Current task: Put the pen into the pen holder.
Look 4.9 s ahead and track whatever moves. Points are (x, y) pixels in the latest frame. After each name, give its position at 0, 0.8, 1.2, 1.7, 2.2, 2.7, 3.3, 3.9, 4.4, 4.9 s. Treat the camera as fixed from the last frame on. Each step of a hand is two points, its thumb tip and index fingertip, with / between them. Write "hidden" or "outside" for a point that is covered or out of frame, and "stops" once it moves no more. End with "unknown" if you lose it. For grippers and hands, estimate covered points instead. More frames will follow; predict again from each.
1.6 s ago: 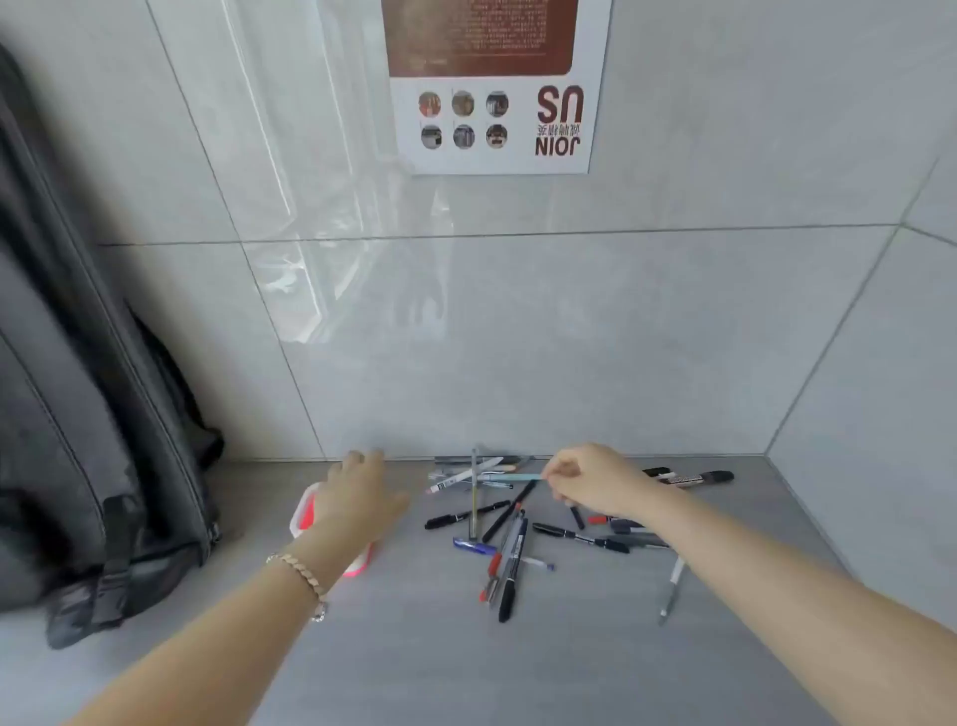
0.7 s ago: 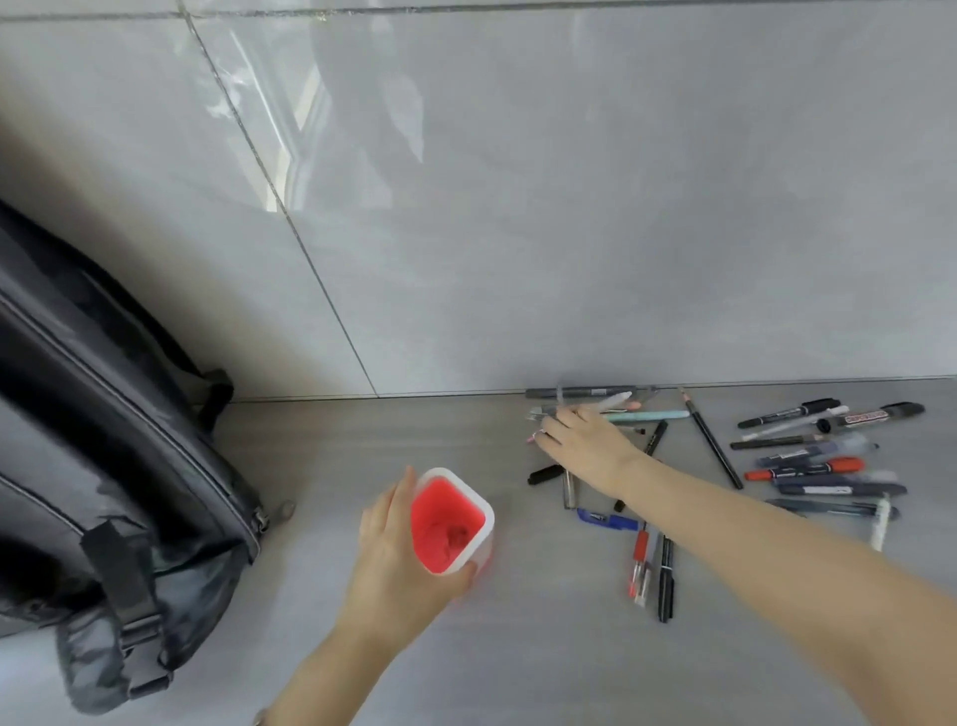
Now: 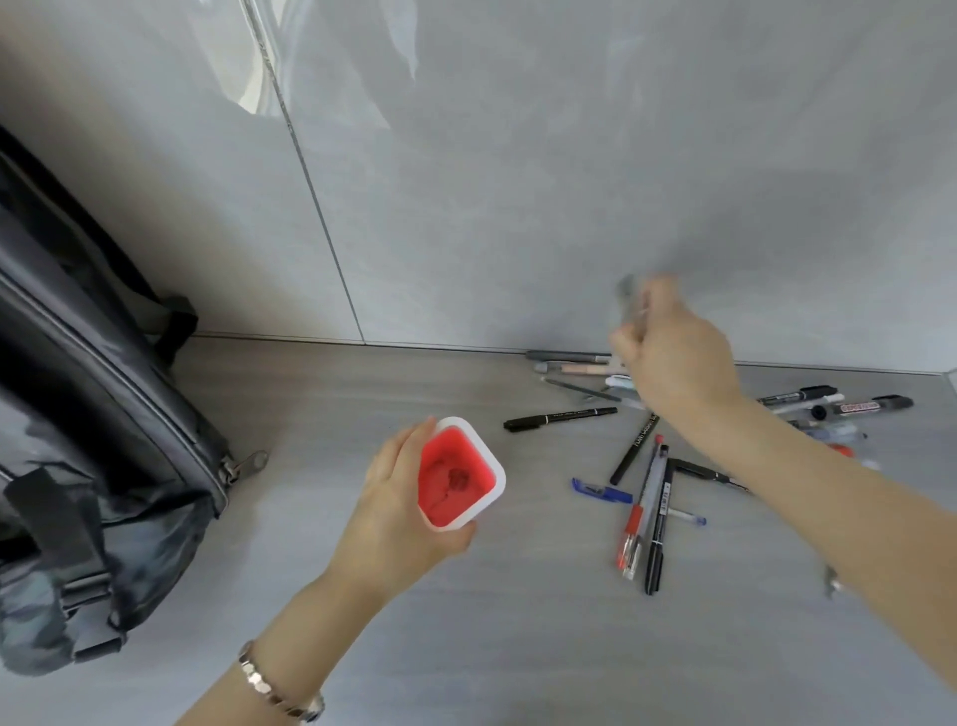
white and red pen holder: (458, 475) (457, 476) (457, 475) (511, 501) (597, 539) (572, 550) (616, 570) (868, 617) (819, 606) (768, 586)
white pen and clear pen: (631, 307) (461, 450) stops
black marker and grey pen: (558, 418) (534, 423) (601, 389) (597, 394) (800, 514) stops
black marker and clear pen: (655, 528) (655, 528) (655, 528) (655, 528) (655, 528) (637, 519) (611, 524) (736, 545) stops
red pen and blue pen: (628, 504) (628, 504) (628, 504) (628, 504) (628, 504) (628, 504) (628, 504) (628, 504) (589, 497) (692, 556)
left hand: (476, 523)/(438, 415) (472, 527)/(446, 418) (476, 524)/(445, 420) (518, 541)/(486, 442) (605, 571)/(567, 494) (584, 588)/(537, 500) (618, 619)/(599, 532) (678, 530)/(627, 461) (579, 528)/(570, 531) (742, 579)/(747, 561)
right hand: (623, 316)/(632, 303) (549, 413)/(535, 390) (581, 396)/(564, 378) (626, 372)/(639, 337) (694, 512)/(669, 496) (687, 552)/(654, 539) (626, 561)/(653, 546) (790, 659)/(845, 548) (759, 647)/(792, 562) (714, 622)/(740, 536)

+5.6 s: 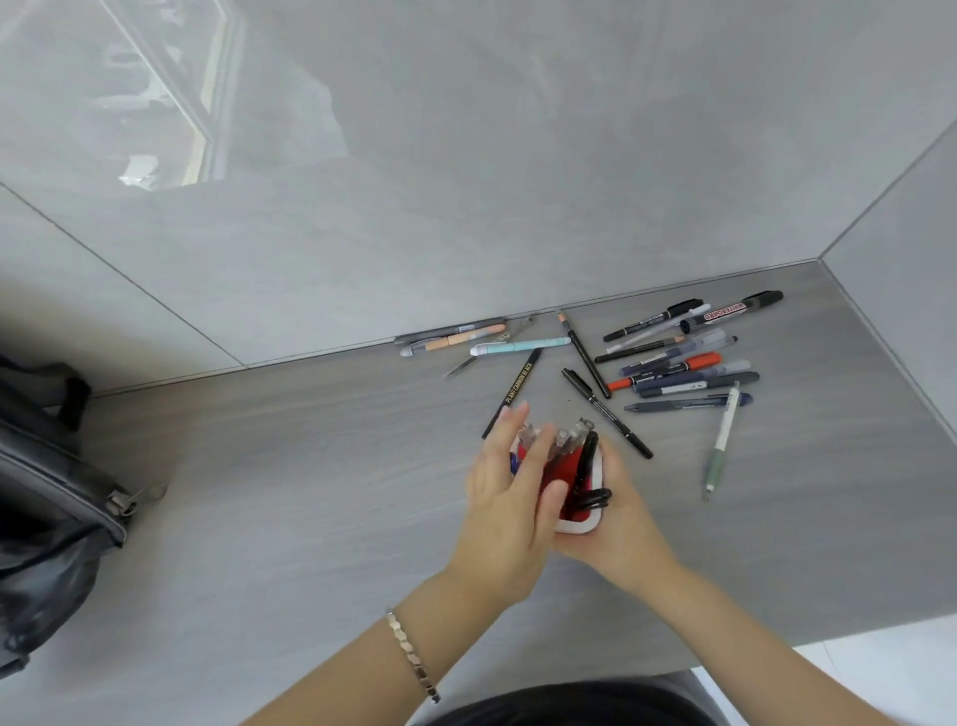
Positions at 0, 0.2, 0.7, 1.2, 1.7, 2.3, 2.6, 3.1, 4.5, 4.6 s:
white and red pen holder: (568, 486) (571, 470) (584, 446) (586, 447) stops
red pen and blue pen: (523, 454) (559, 434) stops
black pen with gold lettering: (514, 389) (514, 389) (505, 389) (553, 423) (568, 443) (568, 443) (568, 443) (568, 443) hidden hidden
light blue pen: (519, 346) (519, 346) (519, 346) (519, 346) (519, 346) (466, 292) (510, 325) (479, 299) hidden hidden
clear grey pen: (486, 350) (486, 350) (486, 350) (486, 350) (486, 350) (486, 350) (516, 333) (487, 327) hidden hidden
left hand: (561, 475)/(556, 415) (525, 403)/(528, 351) (480, 389)/(485, 387) (558, 417)/(567, 392) (498, 347)/(487, 325) (463, 285)/(468, 282) (506, 349)/(493, 333) (503, 310)/(518, 295) (443, 355)/(432, 337) (446, 366)/(431, 354)
right hand: (528, 527)/(556, 447) (539, 517)/(566, 435) (551, 491)/(580, 413) (551, 489)/(581, 409) (551, 492)/(588, 407) (548, 484)/(574, 420) (552, 493)/(586, 415) (550, 489)/(584, 410) (560, 494)/(585, 418) (560, 496)/(582, 422)

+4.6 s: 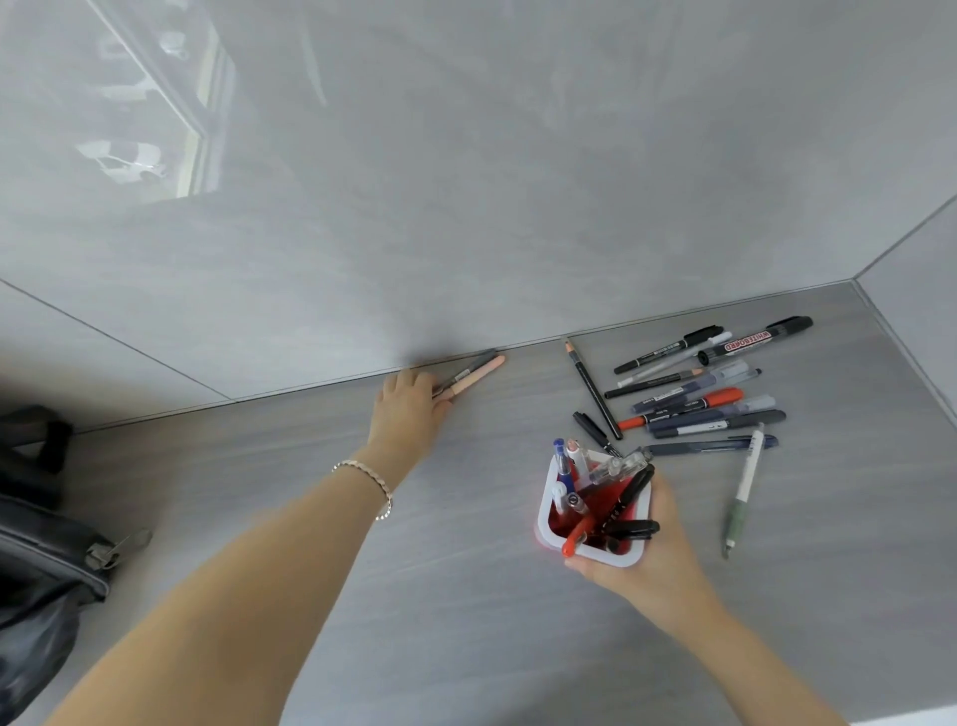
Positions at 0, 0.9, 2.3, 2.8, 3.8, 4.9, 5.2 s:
white and red pen holder: (594, 512) (591, 516) (620, 514) (601, 522) (481, 529) (472, 525) (467, 521)
peach pen and grey pen: (468, 374) (562, 511) (618, 505) hidden hidden hidden hidden
white and green pen: (743, 491) (743, 491) (743, 491) (743, 491) (611, 415) (487, 527) (483, 524)
slim black marker: (595, 433) (595, 433) (595, 433) (595, 433) (616, 465) (506, 521) hidden
left hand: (444, 401)/(428, 386) (531, 499)/(551, 476) (623, 503)/(605, 422) (611, 579)/(575, 413) (506, 574)/(444, 467) (507, 570)/(438, 461) (512, 573)/(434, 451)
right hand: (566, 558)/(590, 474) (568, 559)/(586, 477) (558, 549)/(600, 459) (718, 510)/(724, 458) (602, 435)/(588, 442) (480, 487)/(469, 458) (442, 566)/(467, 426)

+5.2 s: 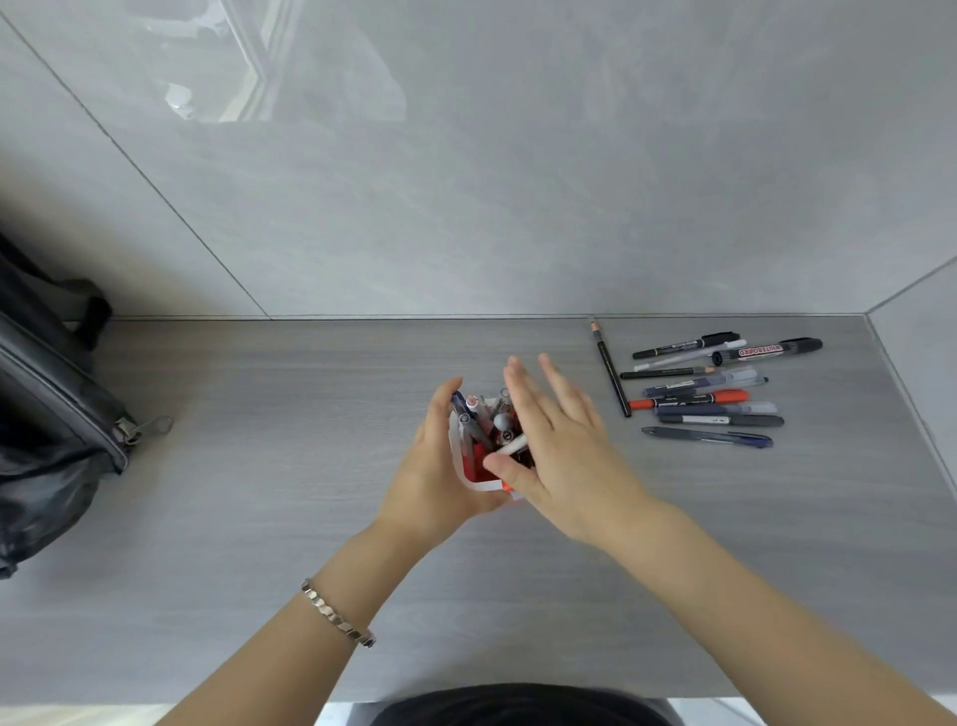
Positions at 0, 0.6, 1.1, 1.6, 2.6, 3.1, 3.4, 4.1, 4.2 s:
white and red pen holder: (487, 449) (498, 443) (501, 445) (506, 446) (575, 419) stops
black pencil: (610, 368) (610, 370) (611, 334) (537, 426) hidden hidden hidden hidden hidden
two dark grey pens: (713, 428) (713, 428) (713, 428) (713, 428) (698, 435) (696, 401) (674, 419) (624, 379) (622, 375)
left hand: (521, 501)/(467, 382) (518, 486)/(470, 382) (536, 500)/(474, 378) (537, 496)/(482, 381) (604, 462)/(561, 357) (609, 470)/(559, 355) (594, 469)/(554, 352) (586, 471)/(542, 354) (586, 474)/(541, 355)
right hand: (474, 465)/(506, 361) (597, 334)/(595, 323) (606, 316)/(639, 224) (565, 401)/(573, 347) (721, 467)/(736, 439) (721, 434)/(705, 434) (708, 410)/(679, 423) (643, 332)/(625, 347) (637, 325)/(619, 340)

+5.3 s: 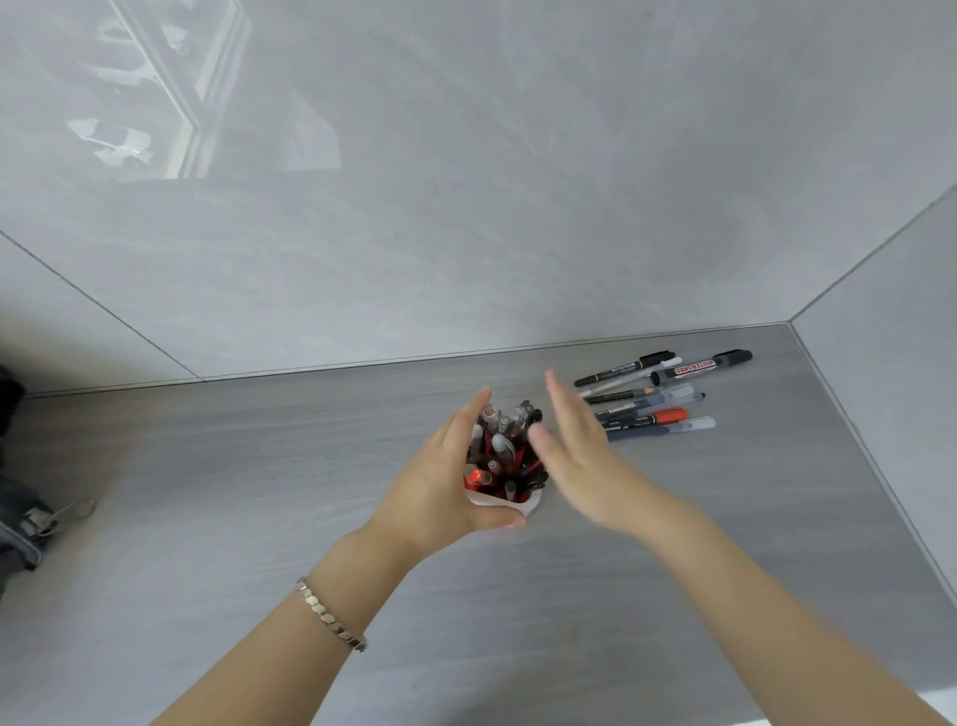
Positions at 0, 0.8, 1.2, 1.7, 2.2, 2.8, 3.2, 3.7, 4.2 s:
red marker and blue-grey pen: (652, 424) (637, 450) (655, 460) (590, 488) (550, 465) (529, 453) stops
two translucent blue pens: (653, 403) (653, 403) (653, 403) (653, 403) (653, 403) (653, 403) (653, 403) (659, 427) (640, 473)
left hand: (525, 523)/(502, 399) (532, 512)/(491, 390) (534, 514)/(486, 392) (532, 514)/(484, 389) (517, 509)/(479, 396) stops
right hand: (534, 419)/(546, 366) (677, 528)/(684, 499) (677, 470)/(663, 462) (605, 470)/(590, 473) (541, 428)/(531, 436) (495, 433)/(520, 380) (678, 427)/(669, 397) (663, 445)/(665, 405) (660, 476)/(670, 468)

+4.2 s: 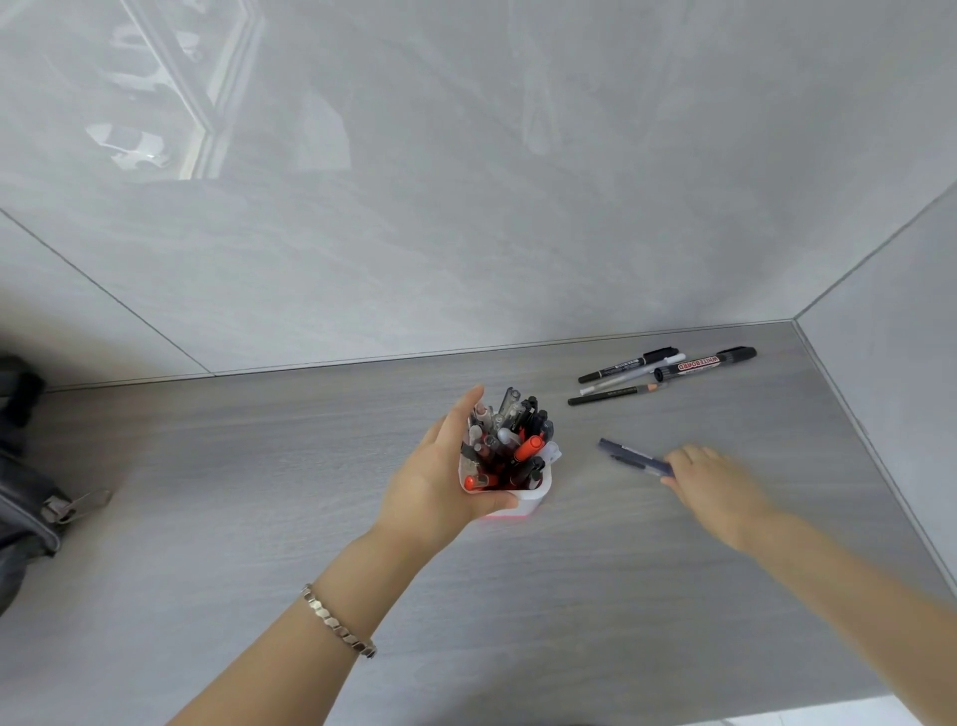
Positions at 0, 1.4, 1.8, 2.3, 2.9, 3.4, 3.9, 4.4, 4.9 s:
white and red pen holder: (507, 469) (492, 464) (509, 459) (509, 459) (508, 469) (504, 471) (514, 476) (516, 469) (527, 453)
black pencil and white pen: (622, 385) (622, 385) (608, 388) (565, 429) (652, 489) (558, 471) (574, 436) (558, 453) (559, 453)
thick black marker: (706, 364) (706, 364) (706, 364) (706, 364) (706, 364) (706, 364) (706, 364) (706, 364) (727, 399)
left hand: (521, 497)/(482, 382) (516, 494)/(482, 386) (526, 491)/(481, 384) (526, 492)/(483, 384) (522, 496)/(481, 385) (525, 495)/(484, 384) (536, 477)/(516, 396) (534, 471)/(514, 393) (558, 473)/(521, 395)
right hand: (663, 471)/(673, 463) (482, 453)/(507, 405) (649, 382)/(628, 360) (629, 484)/(606, 446) (655, 497)/(646, 504) (562, 468)/(536, 459) (556, 414)/(562, 407) (565, 436)/(547, 408) (723, 394)/(748, 393)

